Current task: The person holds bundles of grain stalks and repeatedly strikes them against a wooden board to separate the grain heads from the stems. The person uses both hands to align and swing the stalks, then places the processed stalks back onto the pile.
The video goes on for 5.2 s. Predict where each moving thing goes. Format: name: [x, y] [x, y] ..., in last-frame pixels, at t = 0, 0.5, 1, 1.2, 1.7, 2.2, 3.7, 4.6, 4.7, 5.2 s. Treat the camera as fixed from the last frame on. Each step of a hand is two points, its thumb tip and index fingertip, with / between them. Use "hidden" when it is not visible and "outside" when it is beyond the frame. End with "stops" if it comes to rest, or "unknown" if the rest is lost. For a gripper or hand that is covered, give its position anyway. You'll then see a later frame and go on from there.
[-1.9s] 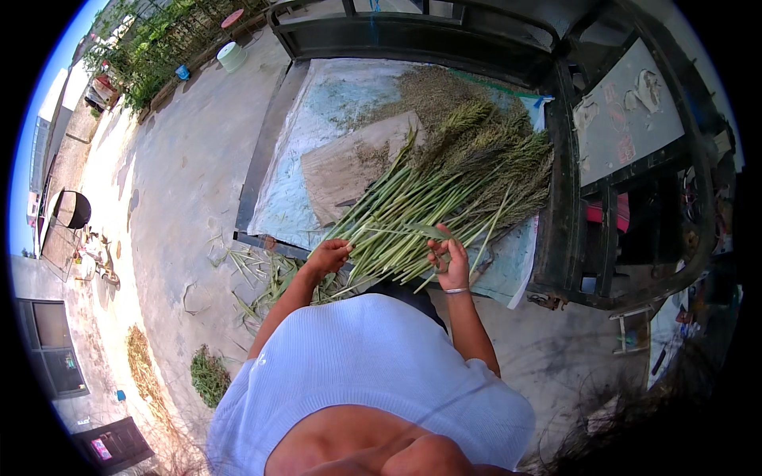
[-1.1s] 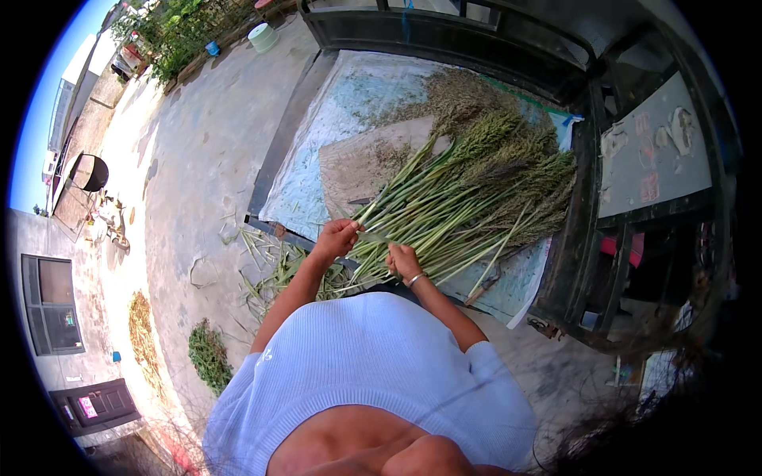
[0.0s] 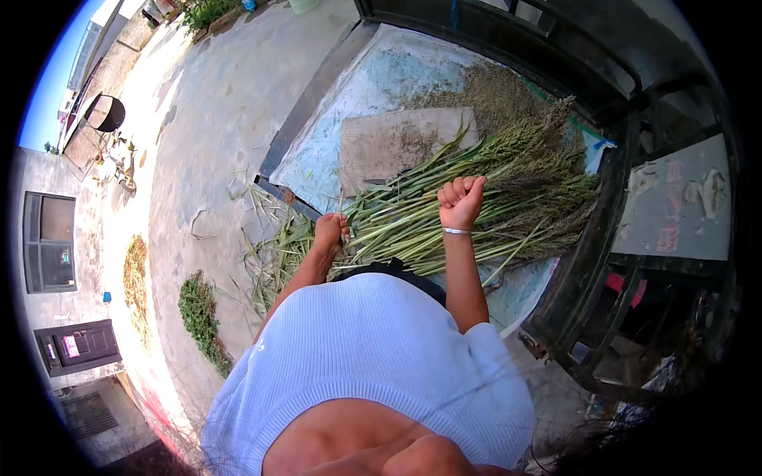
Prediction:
single sorghum stalk: [464, 186] [495, 210] hidden hidden hidden hidden hidden hidden hidden hidden
single sorghum stalk: hidden hidden hidden [430, 179] [422, 189] [433, 195] [437, 189] [445, 198] [446, 198] [457, 199]
narrow pale green leaf sheath: [351, 226] [226, 320] hidden hidden hidden hidden hidden hidden hidden hidden
left hand: [337, 214]/[341, 217] [218, 300]/[213, 305] [312, 294]/[309, 290] [304, 292]/[301, 289] [383, 226]/[381, 207] [391, 215]/[385, 220] [228, 262]/[223, 263] [375, 242]/[370, 246] [374, 241]/[370, 247] [300, 221]/[301, 224]
right hand: [488, 177]/[469, 188] [509, 201]/[505, 203] [409, 175]/[410, 183] [414, 173]/[417, 182] [407, 190]/[413, 198] [417, 193]/[415, 201] [442, 183]/[437, 186] [445, 191]/[439, 194] [447, 192]/[440, 195] [462, 192]/[457, 191]

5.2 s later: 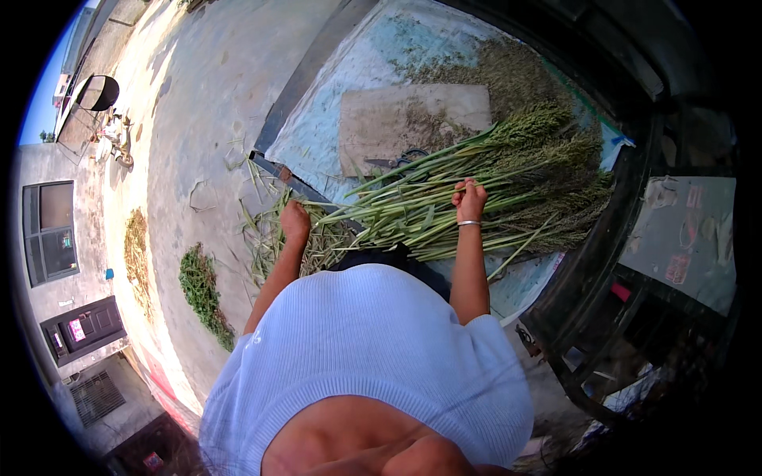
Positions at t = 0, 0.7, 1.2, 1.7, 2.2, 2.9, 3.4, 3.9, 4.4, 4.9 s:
single sorghum stalk: [464, 188] [463, 181] [460, 190] [461, 187] [466, 189] [462, 175] [468, 176] [482, 178] [471, 180] [466, 190]
left hand: [296, 206]/[297, 209] [354, 228]/[350, 219] [361, 241]/[359, 242] [355, 234]/[353, 237] [271, 201]/[275, 198] [349, 236]/[341, 238] [345, 230]/[345, 240] [272, 240]/[271, 240] [360, 240]/[355, 241] [312, 237]/[313, 239]
right hand: [470, 181]/[464, 179] [469, 172]/[466, 182] [460, 177]/[460, 190] [460, 177]/[458, 188] [471, 179]/[465, 186] [473, 165]/[464, 169] [474, 166]/[466, 167] [491, 172]/[482, 168] [480, 173]/[471, 169] [470, 185]/[464, 185]

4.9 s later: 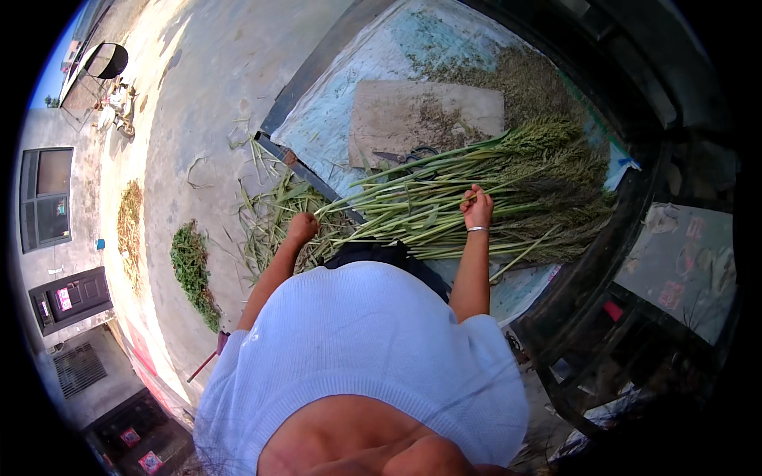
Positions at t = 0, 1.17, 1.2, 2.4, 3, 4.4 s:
single sorghum stalk: hidden [456, 189] [455, 191] [452, 196] [433, 181] [460, 175]
long yellow-green leaf: hidden [470, 155] [467, 150] [470, 181] [231, 131] hidden
left hand: [314, 223]/[314, 225] [409, 228]/[419, 204] [408, 226]/[418, 203] [413, 209]/[406, 214] [165, 230]/[176, 241] [345, 244]/[351, 253]
right hand: [478, 189]/[473, 189] [446, 187]/[442, 192] [443, 189]/[440, 194] [449, 185]/[443, 189] [453, 166]/[445, 174] [494, 153]/[478, 162]

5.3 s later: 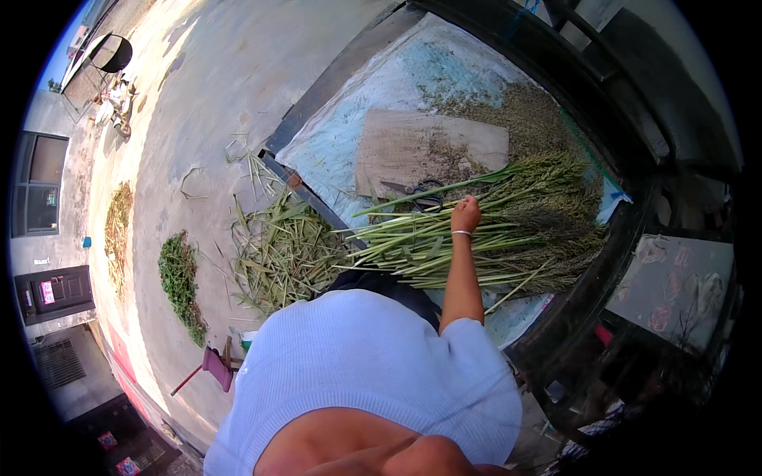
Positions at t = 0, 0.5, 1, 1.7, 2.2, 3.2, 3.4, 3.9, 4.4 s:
single sorghum stalk: [455, 186] [441, 192] [447, 211] [449, 186] [445, 193] [527, 204] [517, 209] [492, 194] [499, 196]
long green leaf: hidden [486, 176] [501, 186] [413, 232] [407, 247] [310, 241] [271, 268] hidden hidden
left hand: [287, 324]/[283, 325] [288, 284]/[285, 280] [394, 248]/[385, 245] [403, 237]/[402, 242] [385, 239]/[374, 248] [228, 283]/[227, 289] [217, 326]/[214, 331] [371, 256]/[375, 253] [384, 267]/[380, 269]
right hand: [461, 201]/[470, 199] [437, 190]/[436, 193] [429, 221]/[430, 216] [387, 263]/[389, 266] [446, 197]/[436, 203] [551, 205]/[527, 205] [551, 208]/[532, 208] [520, 185]/[501, 197] [529, 186]/[511, 200]

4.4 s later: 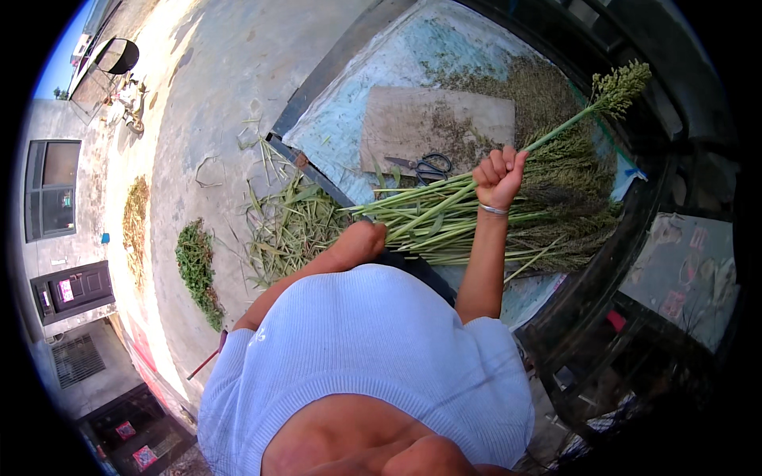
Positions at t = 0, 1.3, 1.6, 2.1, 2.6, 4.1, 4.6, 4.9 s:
single sorghum stalk: [500, 164] [481, 180] [477, 181] [473, 183] [474, 183] hidden hidden hidden
left hand: [382, 239]/[378, 241] [361, 234]/[360, 231] [360, 240]/[357, 239] [366, 240]/[362, 239] [363, 238]/[364, 248] [403, 212]/[399, 208] [409, 204]/[399, 199] [406, 201]/[396, 201]
right hand: [529, 152]/[510, 167] [484, 174]/[479, 177] [477, 178]/[473, 181] [478, 174]/[473, 176] [490, 176]/[482, 172] [454, 271]/[455, 280] [459, 240]/[468, 242] [477, 193]/[477, 194]

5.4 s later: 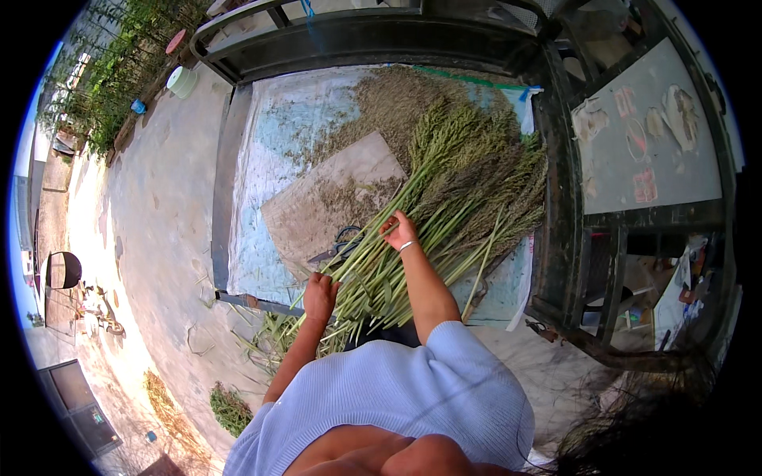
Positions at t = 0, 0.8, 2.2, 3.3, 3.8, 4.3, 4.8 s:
left hand: [338, 284]/[330, 284] [344, 289]/[335, 280] [341, 306]/[334, 305] [357, 292]/[356, 290] [364, 300]/[363, 299] [359, 299]/[353, 301] [356, 289]/[353, 291]
right hand: [396, 210]/[394, 218] [402, 202]/[388, 210] [405, 239]/[411, 243] [370, 277]/[376, 285] [369, 285]/[372, 284] [408, 248]/[419, 250] [415, 236]/[422, 243]

